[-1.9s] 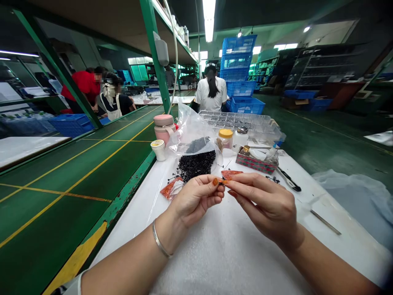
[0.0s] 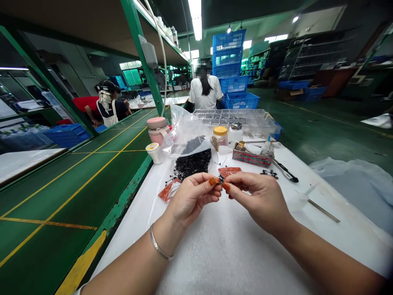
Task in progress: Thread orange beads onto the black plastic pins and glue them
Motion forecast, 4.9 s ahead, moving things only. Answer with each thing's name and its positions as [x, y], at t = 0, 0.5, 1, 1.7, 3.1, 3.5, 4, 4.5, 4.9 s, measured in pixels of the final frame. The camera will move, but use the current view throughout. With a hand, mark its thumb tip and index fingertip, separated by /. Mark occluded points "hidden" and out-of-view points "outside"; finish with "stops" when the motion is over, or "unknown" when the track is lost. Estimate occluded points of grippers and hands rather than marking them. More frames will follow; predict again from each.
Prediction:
right hand: [225, 185]/[221, 188] [226, 184]/[222, 184] [227, 185]/[221, 186] [229, 188]/[223, 190] [229, 187]/[224, 191] [229, 187]/[223, 190] [227, 186]/[223, 180] [228, 184]/[224, 181] [229, 183]/[224, 185]

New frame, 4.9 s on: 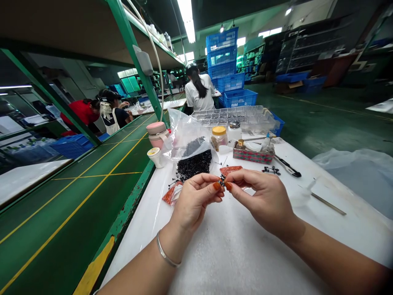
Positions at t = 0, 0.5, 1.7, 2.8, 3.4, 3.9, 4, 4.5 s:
left hand: [222, 182]/[219, 180] [221, 182]/[220, 181] [221, 183]/[219, 178] [223, 185]/[218, 180] [221, 185]/[212, 166] [221, 185]/[212, 167] stops

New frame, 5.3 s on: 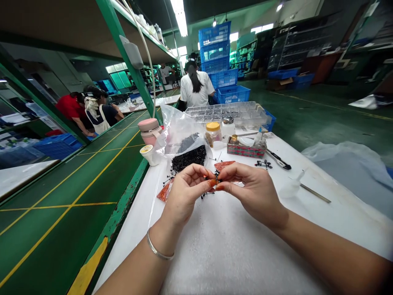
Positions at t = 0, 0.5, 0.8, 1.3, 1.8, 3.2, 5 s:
black plastic pin cluster: [217, 178] [217, 177] [216, 178] [217, 178] [217, 178] [209, 180] [210, 183]
left hand: [217, 181]/[210, 176] [217, 179]/[217, 178] [217, 179]/[216, 180] [218, 180]/[220, 181] [216, 179]/[217, 178] [211, 177]/[212, 175] [211, 182]/[214, 181]
right hand: [214, 185]/[218, 182] [216, 182]/[216, 176] [216, 181]/[216, 177] [233, 165]/[234, 163] [326, 121]/[321, 119] [234, 178]/[234, 183] unknown

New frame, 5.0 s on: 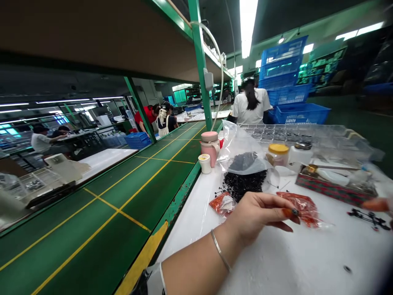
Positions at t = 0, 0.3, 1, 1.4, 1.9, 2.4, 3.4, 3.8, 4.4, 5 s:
black plastic pin cluster: [295, 214] [296, 213] [304, 221] stops
left hand: [303, 214]/[298, 214] [303, 215]/[297, 214] [309, 223]/[307, 223] stops

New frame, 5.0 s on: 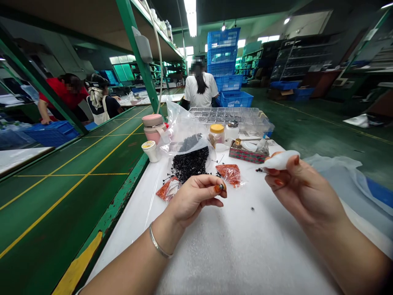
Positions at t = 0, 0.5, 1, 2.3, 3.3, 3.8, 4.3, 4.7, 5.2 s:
black plastic pin cluster: [222, 187] [221, 183] [219, 181] [215, 179] [215, 179] [214, 178] [218, 182] [221, 183] [222, 186]
white glue squeeze bottle: [279, 161] [279, 176] [278, 181] stops
tiny orange bead: hidden hidden hidden hidden [240, 201] [234, 192] [225, 178] [225, 180] [228, 180]
left hand: [225, 188]/[225, 190] [224, 185]/[223, 186] [222, 184]/[221, 184] [216, 180]/[218, 179] [217, 181]/[217, 179] [217, 181]/[217, 180] [221, 182]/[222, 183] [223, 183]/[224, 184] [225, 187]/[225, 188]

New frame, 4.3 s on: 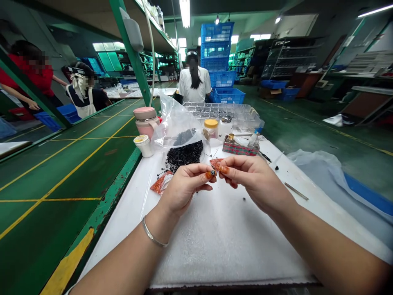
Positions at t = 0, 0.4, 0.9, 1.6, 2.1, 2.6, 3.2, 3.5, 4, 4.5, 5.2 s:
black plastic pin cluster: [213, 174] [216, 174] [217, 177] [220, 186] [219, 187] [220, 187] [220, 187] [217, 183] [208, 173] stops
tiny orange bead: [220, 170] [220, 171] [222, 172] hidden hidden hidden hidden hidden hidden [222, 201] [222, 201]
left hand: [216, 173]/[217, 175] [219, 174]/[219, 176] [220, 178]/[220, 179] [221, 194]/[219, 194] [219, 194]/[219, 194] [220, 196]/[219, 195] [220, 196]/[219, 196] [219, 190]/[220, 188] [210, 180]/[210, 176] [212, 179]/[212, 177] [213, 179]/[213, 179]
right hand: [220, 168]/[218, 173] [220, 170]/[218, 177] [225, 169]/[222, 175] [225, 177]/[221, 184] [225, 179]/[221, 186] [227, 178]/[222, 187] [226, 179]/[222, 187] [229, 173]/[228, 179] [225, 194]/[223, 202] [229, 185]/[223, 191] [225, 184]/[222, 190]

